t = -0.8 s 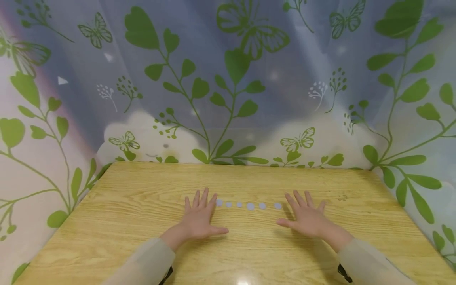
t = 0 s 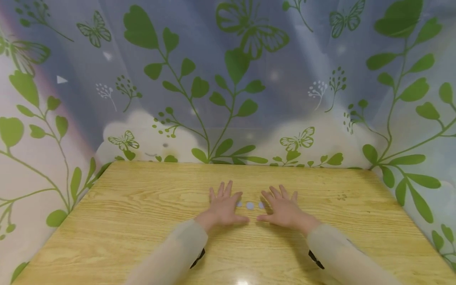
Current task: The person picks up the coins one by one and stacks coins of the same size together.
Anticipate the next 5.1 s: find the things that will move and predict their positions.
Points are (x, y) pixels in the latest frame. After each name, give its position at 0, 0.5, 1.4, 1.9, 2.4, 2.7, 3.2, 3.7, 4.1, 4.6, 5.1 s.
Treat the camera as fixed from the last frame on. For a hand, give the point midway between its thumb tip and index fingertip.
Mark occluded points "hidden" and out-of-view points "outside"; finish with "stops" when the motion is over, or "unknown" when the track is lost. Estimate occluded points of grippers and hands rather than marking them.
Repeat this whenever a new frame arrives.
large silver coin: (250, 206) (250, 206) (251, 209) (252, 215) (252, 221) (253, 226) (253, 232) stops
left hand: (245, 202) (248, 203) (249, 206) (249, 212) (250, 217) (250, 222) (250, 228) (237, 212) (218, 197) (220, 198) (218, 202)
right hand: (258, 200) (250, 204) (250, 207) (252, 213) (253, 219) (254, 222) (253, 229) stops

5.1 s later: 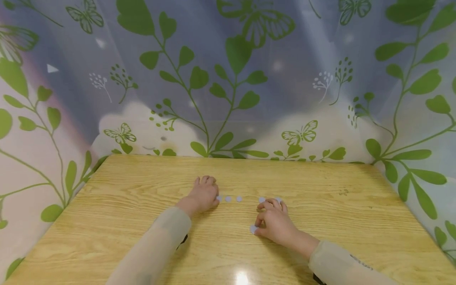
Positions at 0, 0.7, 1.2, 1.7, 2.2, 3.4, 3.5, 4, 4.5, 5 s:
large silver coin: (218, 199) (217, 207) (224, 209) (233, 213) (242, 218) (256, 227) stops
left hand: (218, 197) (215, 200) (217, 204) (226, 207) (234, 211) (249, 219) (250, 219) (247, 211) (236, 193) (227, 188)

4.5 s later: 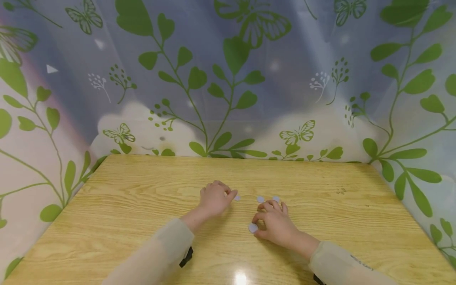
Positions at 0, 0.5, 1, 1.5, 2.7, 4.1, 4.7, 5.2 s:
small silver coin: (226, 198) (226, 198) (226, 198) (227, 198) (224, 211) (228, 225) stops
left hand: (234, 192) (226, 188) (222, 191) (225, 195) (224, 208) (228, 222) stops
right hand: (253, 225) (252, 225) (252, 225) (252, 225) (251, 223) (235, 195) (236, 196) (240, 198)

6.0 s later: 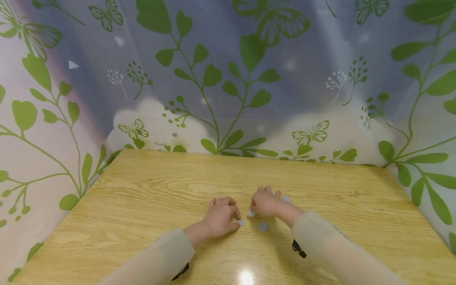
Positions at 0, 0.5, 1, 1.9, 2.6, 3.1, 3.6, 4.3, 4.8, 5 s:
small silver coin: (251, 214) (246, 220) stops
medium silver coin: (286, 199) (286, 199) (286, 199) (286, 199) (286, 199) (286, 199) (287, 199) (286, 200) (289, 208) (289, 214)
right hand: (251, 207) (246, 214) (243, 215) (250, 210) (269, 203) (282, 194) (284, 197) (284, 198) (286, 207) (286, 210)

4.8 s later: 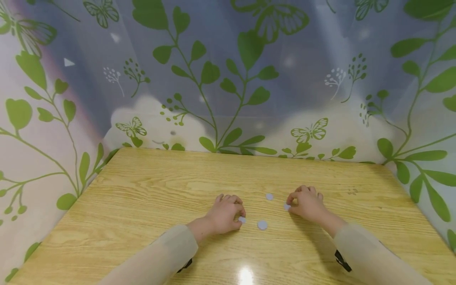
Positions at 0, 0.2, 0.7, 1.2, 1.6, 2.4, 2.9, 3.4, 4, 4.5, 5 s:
medium silver coin: (288, 207) (287, 212) (287, 223) (285, 226) (285, 227) (285, 226) (285, 226) (285, 225) (286, 226) (286, 227) hidden
medium silver coin: (269, 196) (269, 196) (269, 196) (269, 196) (270, 197) (270, 198) (268, 202) (269, 204) (278, 213) (285, 221) (287, 224)
left hand: (243, 217) (243, 216) (248, 209) (260, 191) (269, 192) (267, 197) (265, 195) (262, 199) (271, 207) (278, 213) (280, 217)
right hand: (284, 205) (285, 208) (283, 220) (282, 223) (283, 223) (284, 222) (284, 222) (284, 222) (288, 224) (288, 224) unknown

